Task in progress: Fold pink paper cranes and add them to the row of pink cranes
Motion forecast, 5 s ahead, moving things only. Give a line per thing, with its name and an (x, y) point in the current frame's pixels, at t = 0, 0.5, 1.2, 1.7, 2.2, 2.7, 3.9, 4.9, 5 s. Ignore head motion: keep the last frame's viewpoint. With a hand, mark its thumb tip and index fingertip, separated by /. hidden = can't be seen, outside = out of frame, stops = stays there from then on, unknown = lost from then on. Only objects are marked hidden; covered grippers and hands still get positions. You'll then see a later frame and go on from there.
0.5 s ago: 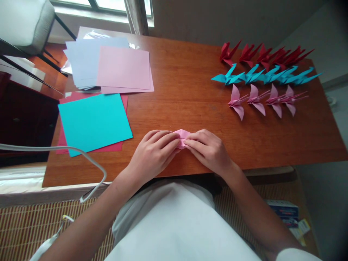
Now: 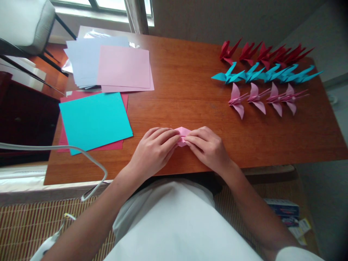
left hand: (177, 145)/(182, 139) (181, 143)/(182, 135) (176, 144)/(181, 140) (175, 144)/(181, 140) (178, 156)/(181, 142) (175, 152)/(180, 143) (177, 141)/(181, 139) (179, 137)/(180, 139) (179, 138)/(180, 139)

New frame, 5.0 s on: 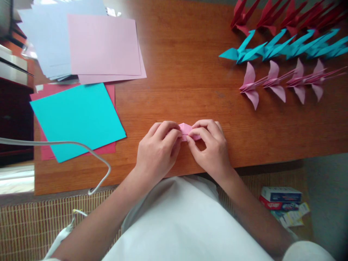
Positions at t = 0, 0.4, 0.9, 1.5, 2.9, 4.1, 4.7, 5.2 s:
partly folded pink paper crane: (185, 132) (185, 132) (185, 132) (186, 132) (186, 133) (184, 136) (183, 138) (182, 139)
left hand: (180, 137)/(181, 138) (180, 136)/(181, 138) (179, 137)/(182, 137) (181, 138)/(182, 138) (179, 136)/(183, 137) (176, 138)/(183, 134) (182, 160)/(188, 147) (174, 150)/(177, 133)
right hand: (192, 136)/(190, 139) (192, 136)/(190, 140) (194, 137)/(189, 138) (191, 137)/(190, 138) (197, 137)/(188, 135) (188, 137)/(183, 125) (192, 138)/(184, 136) (184, 161)/(182, 147)

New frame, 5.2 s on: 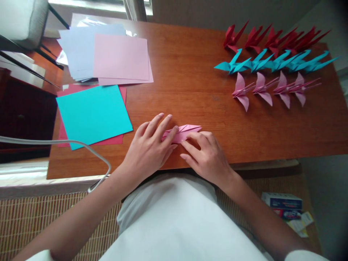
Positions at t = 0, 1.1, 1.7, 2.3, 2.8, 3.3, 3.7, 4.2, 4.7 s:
left hand: (174, 144)/(178, 129) (175, 141)/(178, 138) (176, 135)/(180, 134) (178, 135)/(180, 134) (177, 135)/(180, 134) (178, 135)/(180, 134) (177, 134)/(180, 135) (172, 136)/(180, 132) (175, 134)/(180, 129)
right hand: (183, 154)/(181, 142) (186, 139)/(183, 139) (187, 133)/(186, 136) (187, 132)/(186, 135) (188, 132)/(186, 136) (188, 132)/(187, 137) (200, 135)/(189, 130) (186, 132)/(185, 131) (187, 132)/(185, 131)

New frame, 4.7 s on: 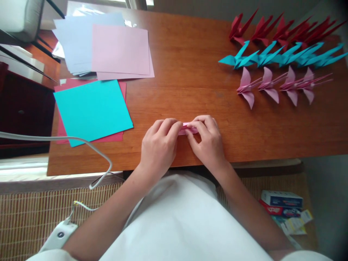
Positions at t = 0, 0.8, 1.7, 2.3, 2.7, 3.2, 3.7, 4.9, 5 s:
partly folded pink paper crane: (185, 128) (178, 131) (191, 125) (189, 124) (188, 125) (186, 120) stops
left hand: (177, 132)/(182, 126) (159, 140)/(165, 130) (193, 126)/(185, 123) (192, 126)/(188, 126) (188, 126)/(185, 134) (187, 127)/(188, 130) (185, 130)/(189, 130) stops
right hand: (189, 130)/(187, 128) (187, 132)/(186, 132) (197, 134)/(201, 130) (189, 128)/(188, 122) (188, 128)/(192, 118) (194, 124)/(195, 126) (196, 126)/(194, 128) (197, 126)/(192, 125) (197, 127)/(192, 125)

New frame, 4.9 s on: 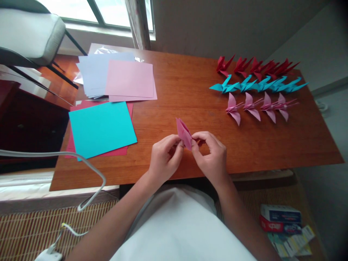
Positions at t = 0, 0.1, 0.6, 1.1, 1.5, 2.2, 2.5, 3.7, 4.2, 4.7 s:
partly folded pink paper crane: (184, 135) (184, 135) (188, 141) (195, 145) (198, 142) (197, 138) (194, 139) (193, 149) (193, 151) (193, 144)
left hand: (184, 143)/(188, 144) (184, 144)/(188, 145) (184, 146)/(192, 142) (188, 151)/(194, 146) (191, 151)/(195, 147) (189, 147)/(190, 145) (188, 147)/(188, 142) (191, 151)/(190, 154) (191, 152)/(191, 155) (196, 150)/(194, 155)
right hand: (195, 141)/(191, 140) (195, 142)/(190, 140) (196, 146)/(192, 145) (200, 149)/(196, 145) (196, 148)/(195, 147) (194, 148)/(192, 144) (192, 147)/(191, 144) (194, 140)/(195, 137) (196, 138)/(197, 137) (200, 137)/(199, 133)

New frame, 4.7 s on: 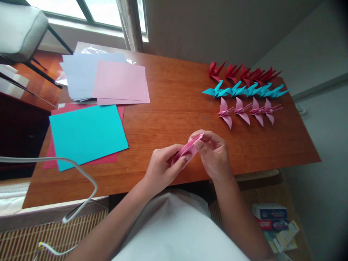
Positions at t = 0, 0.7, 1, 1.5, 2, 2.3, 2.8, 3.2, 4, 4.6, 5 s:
partly folded pink paper crane: (188, 150) (192, 155) (193, 156) (191, 152) (193, 144) (195, 144) (196, 143) (197, 144) (195, 144) (193, 151) (188, 159)
left hand: (191, 156)/(189, 160) (189, 160)/(189, 159) (190, 162)/(188, 159) (184, 159)/(184, 155) (183, 153)/(186, 147) (185, 154)/(189, 147) (184, 153)/(189, 148) (185, 154)/(191, 149) (183, 154)/(189, 149) (187, 157)/(188, 152) (187, 161)/(190, 160)
right hand: (195, 143)/(193, 139) (207, 152)/(203, 155) (209, 153)/(207, 160) (214, 143)/(216, 146) (200, 142)/(202, 139) (203, 139)/(204, 139) (204, 138)/(205, 139) (207, 137)/(206, 141) (205, 137)/(206, 139) (205, 152)/(206, 147) (206, 157)/(206, 154)

